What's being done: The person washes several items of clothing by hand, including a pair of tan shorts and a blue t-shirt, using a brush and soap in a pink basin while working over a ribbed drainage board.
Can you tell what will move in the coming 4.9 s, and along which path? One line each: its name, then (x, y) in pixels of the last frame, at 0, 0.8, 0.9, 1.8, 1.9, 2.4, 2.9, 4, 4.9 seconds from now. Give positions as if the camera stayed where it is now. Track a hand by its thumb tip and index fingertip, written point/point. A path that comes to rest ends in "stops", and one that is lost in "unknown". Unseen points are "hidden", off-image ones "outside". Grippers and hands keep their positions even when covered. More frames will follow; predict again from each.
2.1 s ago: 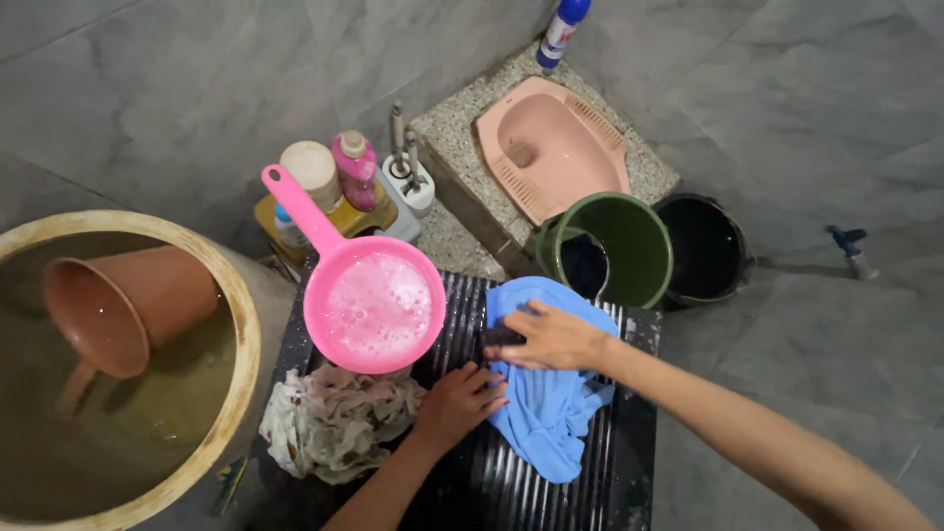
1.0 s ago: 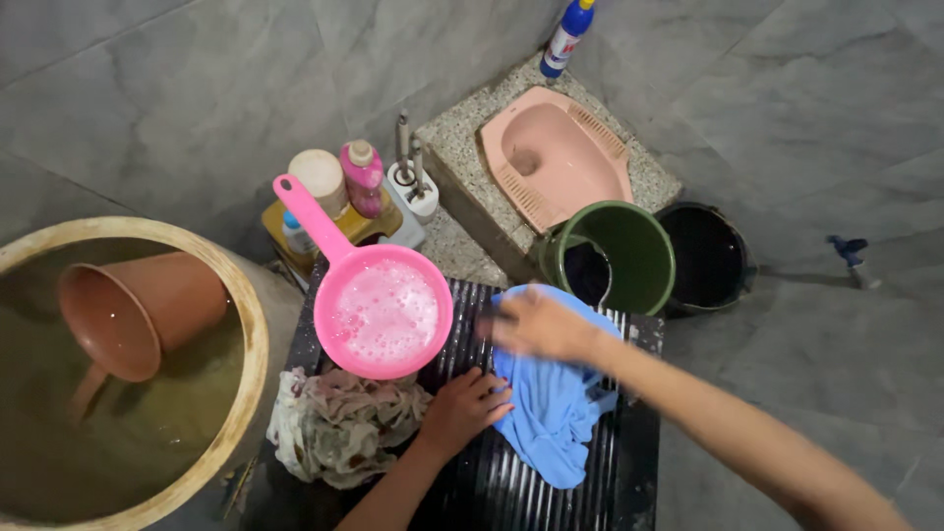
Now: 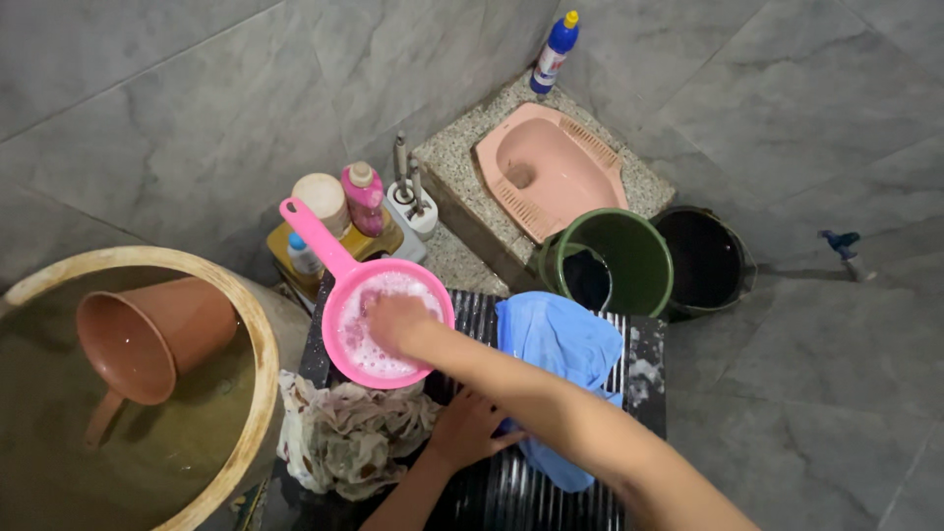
blue t-shirt: (561, 361) (558, 394) (553, 386) (560, 392) (558, 392) (591, 319) (670, 219) (537, 355) (541, 350)
black scrub brush with white bristles: (522, 261) (506, 296) (523, 258) (516, 292) (523, 288) (729, 219) (884, 195) (636, 348) (702, 416)
left hand: (523, 441)/(520, 398) (518, 427)/(518, 393) (518, 427)/(518, 392) (523, 411)/(509, 387) (524, 407)/(502, 371) (540, 306)/(531, 309) (595, 222)/(589, 206) (522, 417)/(520, 396) (523, 407)/(517, 397)
right hand: (376, 327)/(378, 312) (510, 323)/(492, 300) (519, 290)/(512, 265) (525, 314)/(524, 279) (530, 311)/(530, 272) (689, 255)/(689, 220) (799, 241)/(828, 181) (601, 360)/(632, 345) (675, 413)/(696, 394)

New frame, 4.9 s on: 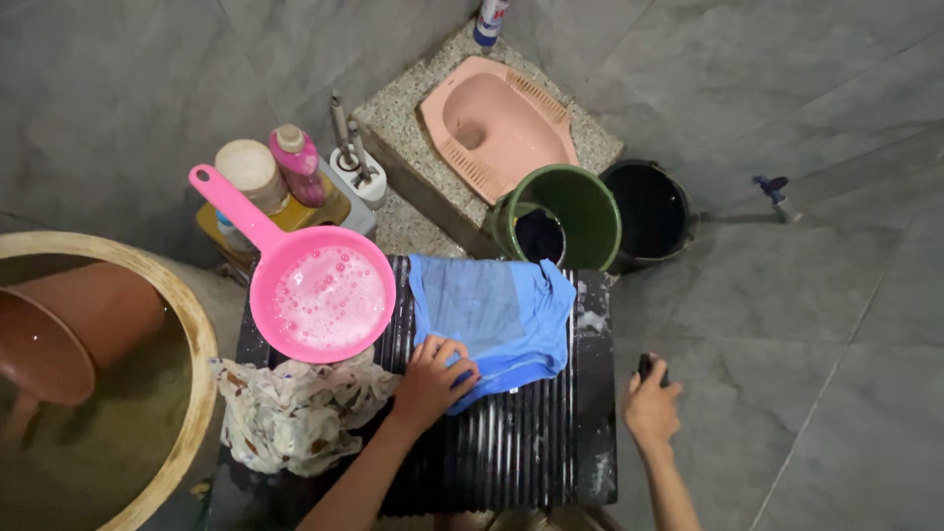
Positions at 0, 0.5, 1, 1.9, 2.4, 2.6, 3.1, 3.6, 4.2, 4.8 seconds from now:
blue t-shirt: (491, 322) (486, 323) (532, 310) (495, 308) (499, 301) (497, 313) (499, 315) (502, 316) (506, 317) (491, 283)
black scrub brush with white bristles: (651, 370) (643, 360) (420, 281) (514, 340) (507, 339) (602, 328) (640, 342) (637, 341) (629, 360) (612, 406)
left hand: (476, 380)/(469, 370) (479, 377)/(474, 367) (477, 381)/(470, 362) (474, 362)/(464, 340) (477, 357)/(469, 338) (478, 361)/(468, 343) (481, 362)/(471, 348) (483, 361)/(475, 343) (479, 352)/(475, 340) (512, 308)/(509, 300)
right hand: (625, 370)/(644, 351) (622, 362)/(636, 345) (420, 312)/(420, 258) (513, 354)/(520, 319) (500, 359)/(498, 324) (574, 342)/(585, 312) (608, 352)/(624, 322) (602, 350)/(619, 325) (612, 368)/(632, 342) (502, 285)/(492, 279)

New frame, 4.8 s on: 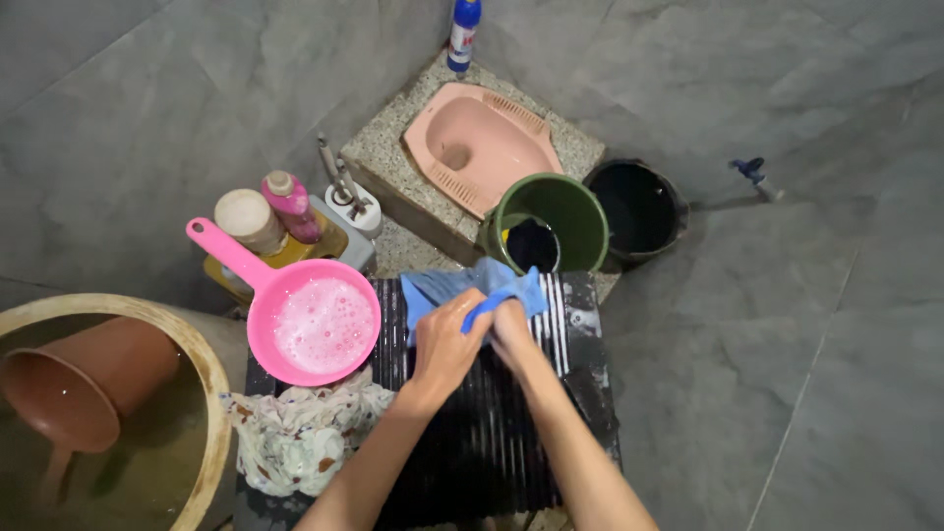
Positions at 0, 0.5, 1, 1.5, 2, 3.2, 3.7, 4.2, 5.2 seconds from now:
blue t-shirt: (472, 291) (549, 256) (589, 278) (542, 335) (548, 314) (528, 411) (509, 380) (496, 391) (511, 380)
black scrub brush with white bristles: (586, 395) (586, 395) (586, 395) (586, 395) (586, 395) (586, 395) (586, 395) (636, 388) (437, 307)
left hand: (487, 312)/(484, 305) (404, 244)/(413, 239) (462, 264)/(467, 276) (550, 292)/(578, 283) (482, 313)/(515, 286) (282, 417)/(367, 371) (421, 340)/(419, 321) (402, 342)/(406, 329) (421, 340)/(418, 334)
right hand: (487, 292)/(477, 287) (585, 229)/(564, 205) (629, 244)/(603, 201) (583, 371)/(546, 352) (636, 319)/(641, 276) (741, 388)/(756, 388) (583, 388)/(607, 356) (602, 375)/(629, 339) (433, 302)/(421, 278)

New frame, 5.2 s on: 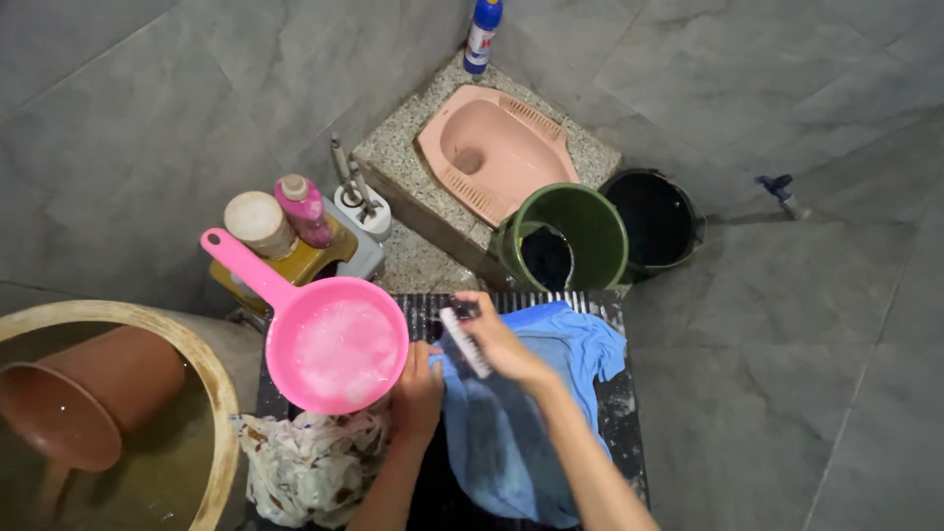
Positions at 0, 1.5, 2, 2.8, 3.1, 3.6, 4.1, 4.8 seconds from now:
blue t-shirt: (528, 406) (527, 404) (544, 438) (724, 459) (743, 481) (676, 507) (509, 389) (512, 395)
black scrub brush with white bristles: (465, 339) (626, 299) (624, 366) outside outside outside (595, 324) (513, 323)
left hand: (436, 361)/(432, 355) (438, 353)/(430, 340) (535, 365)/(544, 343) (577, 415)/(590, 395) (559, 478)/(563, 412) (486, 486)/(500, 466) (433, 336)/(417, 334) (428, 368)/(419, 349)
right hand: (453, 327)/(440, 300) (605, 307)/(626, 289) (593, 365)/(595, 335) (895, 500)/(910, 447) (932, 514)/outside (821, 488)/(831, 440) (574, 330)/(596, 303) (516, 336)/(504, 318)

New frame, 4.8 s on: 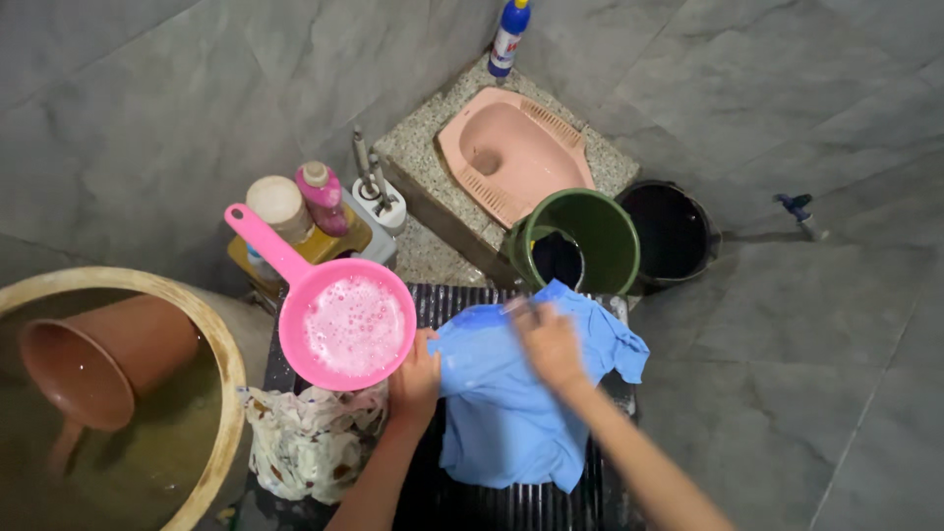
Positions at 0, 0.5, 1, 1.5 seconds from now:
blue t-shirt: (519, 386) (515, 393) (517, 400) (537, 374)
black scrub brush with white bristles: (525, 313) (501, 328) (561, 326) (339, 330)
right hand: (526, 331)/(516, 312) (512, 344)/(511, 318) (545, 335)/(563, 301) (338, 342)/(344, 323)

